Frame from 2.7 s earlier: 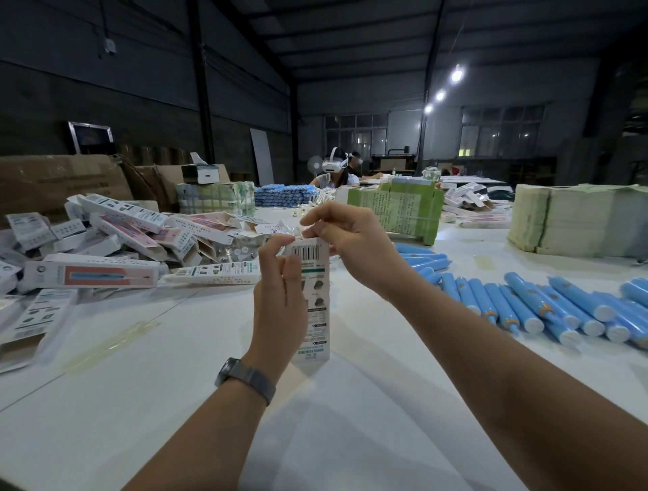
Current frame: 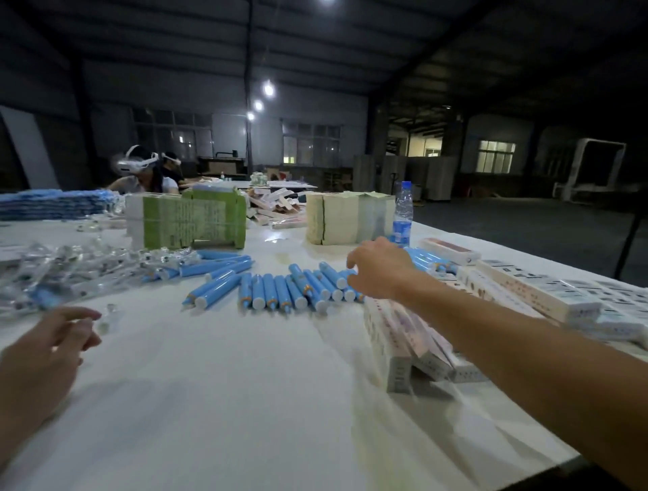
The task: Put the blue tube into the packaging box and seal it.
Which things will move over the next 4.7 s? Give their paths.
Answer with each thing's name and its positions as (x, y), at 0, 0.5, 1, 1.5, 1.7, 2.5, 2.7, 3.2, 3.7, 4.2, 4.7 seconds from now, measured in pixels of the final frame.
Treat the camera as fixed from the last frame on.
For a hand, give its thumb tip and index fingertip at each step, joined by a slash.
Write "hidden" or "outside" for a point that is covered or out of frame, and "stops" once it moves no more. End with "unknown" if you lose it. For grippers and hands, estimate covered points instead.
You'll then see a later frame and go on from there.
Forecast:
white printed packaging box: outside outside outside outside outside outside (14, 322) outside outside (3, 307) (3, 288)
blue tube: (218, 291) (218, 291) (218, 291) (218, 291) (218, 291) (218, 291) (218, 291) (218, 291) (218, 291) (215, 280) (212, 306)
left hand: (81, 322)/(95, 318) (45, 335)/(59, 322) outside outside (18, 268)/outside (67, 329)/(11, 283) (49, 342)/(18, 289) (83, 313)/(35, 320) (12, 288)/(20, 307) (70, 313)/(41, 294) (89, 314)/(43, 302)
right hand: (354, 272)/(353, 267) (34, 385)/(49, 341) (8, 390)/(25, 353) (26, 380)/(42, 348) (18, 377)/(42, 324) (85, 315)/(73, 310) (97, 315)/(88, 321) (190, 313)/(190, 310) (181, 304)/(186, 294) (203, 308)/(210, 287) (210, 303)/(217, 299)

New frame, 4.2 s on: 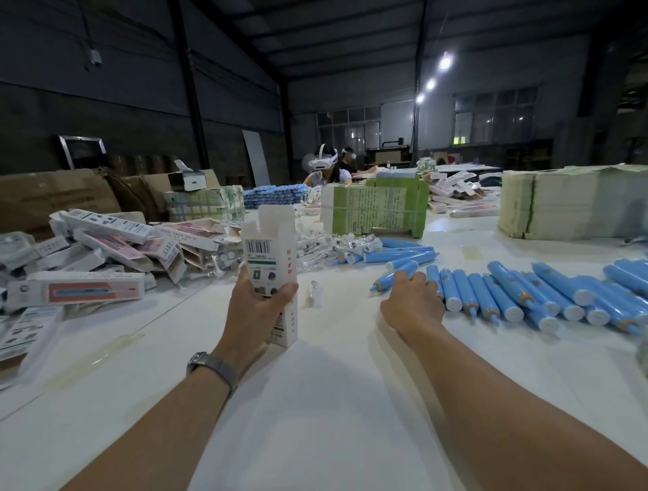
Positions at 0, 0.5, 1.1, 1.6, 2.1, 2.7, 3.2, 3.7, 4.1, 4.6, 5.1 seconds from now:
white printed packaging box: (271, 281) (281, 269) (292, 280) (295, 279) (297, 276) (268, 269) (273, 267) (274, 269) (279, 272) (277, 272) (284, 273)
blue tube: (405, 271) (402, 298) (350, 184) (345, 194) (313, 229) hidden hidden hidden hidden hidden hidden
small clear-wrapped brush head: (314, 295) (314, 295) (314, 295) (314, 295) (314, 295) (314, 295) (329, 267) (345, 237) (304, 185) (300, 211) (301, 207)
left hand: (296, 287)/(278, 267) (309, 290)/(282, 275) (292, 273)/(292, 268) (297, 273)/(292, 269) (301, 272)/(291, 268) (276, 267)/(270, 268) (268, 266)/(267, 269) (263, 267)/(265, 269) (276, 269)/(274, 270) (275, 268)/(274, 268) (284, 272)/(281, 268)
right hand: (394, 299)/(400, 278) (401, 295)/(409, 292) (351, 171)/(357, 173) (338, 191)/(394, 134) (315, 203)/(319, 199) (316, 320)/(308, 286) (314, 306)/(306, 290) (334, 227)/(332, 224) (294, 183)/(303, 178) (291, 208)/(298, 208) (309, 200)/(310, 204)

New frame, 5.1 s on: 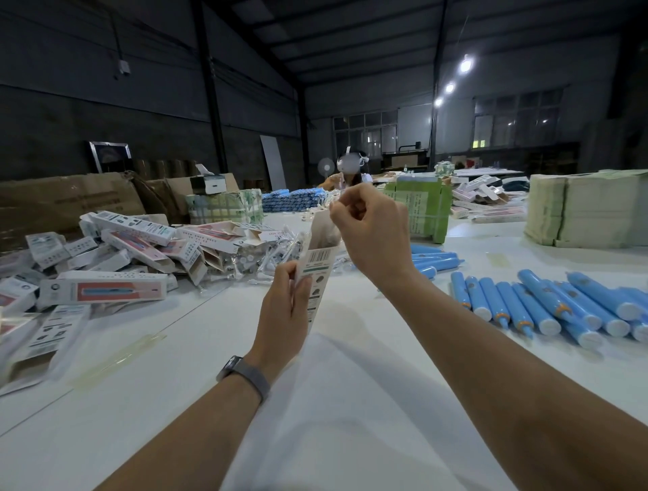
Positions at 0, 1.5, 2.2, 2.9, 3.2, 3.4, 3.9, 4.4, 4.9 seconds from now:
white printed packaging box: (314, 278) (304, 297) (304, 297) (303, 302) (304, 301) (304, 301) (303, 299) (306, 299) (309, 297)
left hand: (307, 277)/(305, 273) (288, 252)/(292, 237) (277, 242)/(295, 232) (287, 245)/(289, 237) (280, 247)/(292, 241) (281, 247)/(292, 243) (279, 245)/(287, 245) (290, 250)/(294, 234) (296, 256)/(295, 230)
right hand: (336, 203)/(336, 208) (298, 244)/(314, 219) (298, 247)/(307, 234) (303, 251)/(290, 243) (304, 248)/(295, 247) (293, 246)/(294, 248) (294, 246)/(291, 246) (296, 244)/(293, 242) (297, 238)/(292, 238)

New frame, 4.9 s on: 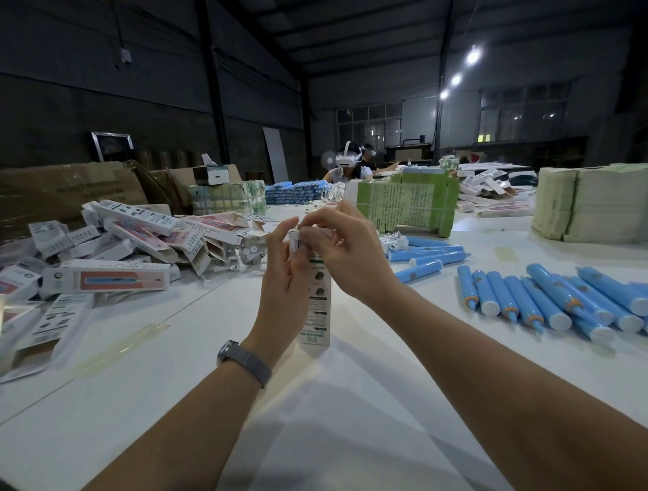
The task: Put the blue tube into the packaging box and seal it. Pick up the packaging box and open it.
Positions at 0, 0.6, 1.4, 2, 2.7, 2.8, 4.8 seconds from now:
left hand: (302, 246)/(301, 219) (329, 272)/(293, 214) (332, 277)/(295, 217) (326, 273)/(294, 221) (331, 276)/(305, 236) (329, 276)/(304, 238) unknown
right hand: (303, 227)/(298, 227) (301, 226)/(297, 228) (297, 223)/(303, 230) (318, 214)/(295, 213) (321, 233)/(300, 215) (320, 232)/(300, 216) unknown

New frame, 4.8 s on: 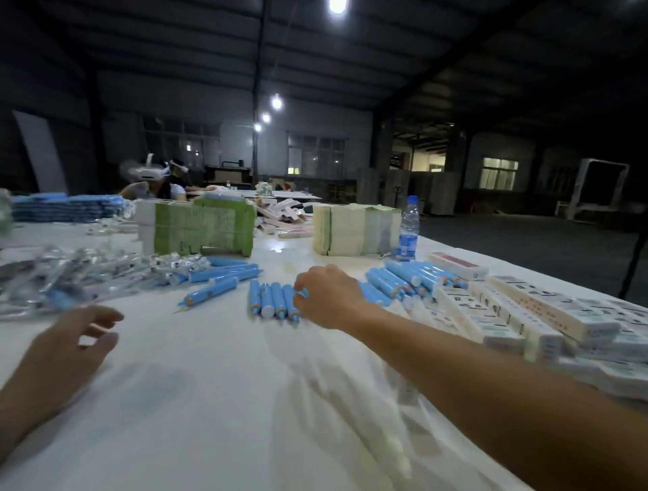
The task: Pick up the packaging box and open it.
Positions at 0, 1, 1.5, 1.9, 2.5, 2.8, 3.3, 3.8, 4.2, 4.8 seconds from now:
white printed packaging box: hidden outside outside (1, 331) (27, 325) (41, 318) (43, 297) (21, 310) (22, 314) (33, 311)
blue tube: (210, 292) (210, 292) (210, 292) (210, 292) (210, 292) (210, 292) (210, 292) (210, 294) (203, 300) (111, 176)

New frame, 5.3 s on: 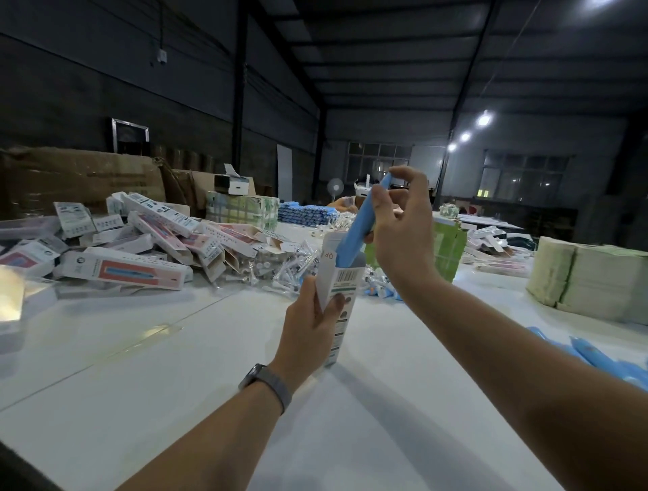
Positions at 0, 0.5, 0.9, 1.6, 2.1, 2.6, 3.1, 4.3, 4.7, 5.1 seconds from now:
white printed packaging box: (338, 302) (335, 301) (304, 275) (294, 268) (298, 270) (300, 270) (299, 273) (295, 300) stops
blue tube: (362, 223) (339, 249) hidden hidden hidden hidden hidden hidden hidden hidden
small clear-wrapped brush head: hidden hidden hidden (334, 287) (341, 261) (326, 215) hidden hidden hidden hidden
left hand: (341, 294)/(327, 297) (339, 294)/(323, 295) (311, 283)/(296, 284) (301, 278)/(287, 275) (303, 279)/(289, 276) (303, 279)/(290, 280) (306, 280)/(294, 280) (282, 265)/(291, 244) stops
right hand: (378, 184)/(387, 171) (340, 214)/(341, 213) (360, 253)/(357, 242) (339, 299)/(340, 296) (340, 270)/(346, 246) (320, 225)/(332, 193) (305, 241)/(304, 239) (292, 254)/(309, 228) (291, 252)/(296, 259) (291, 250)/(287, 251)

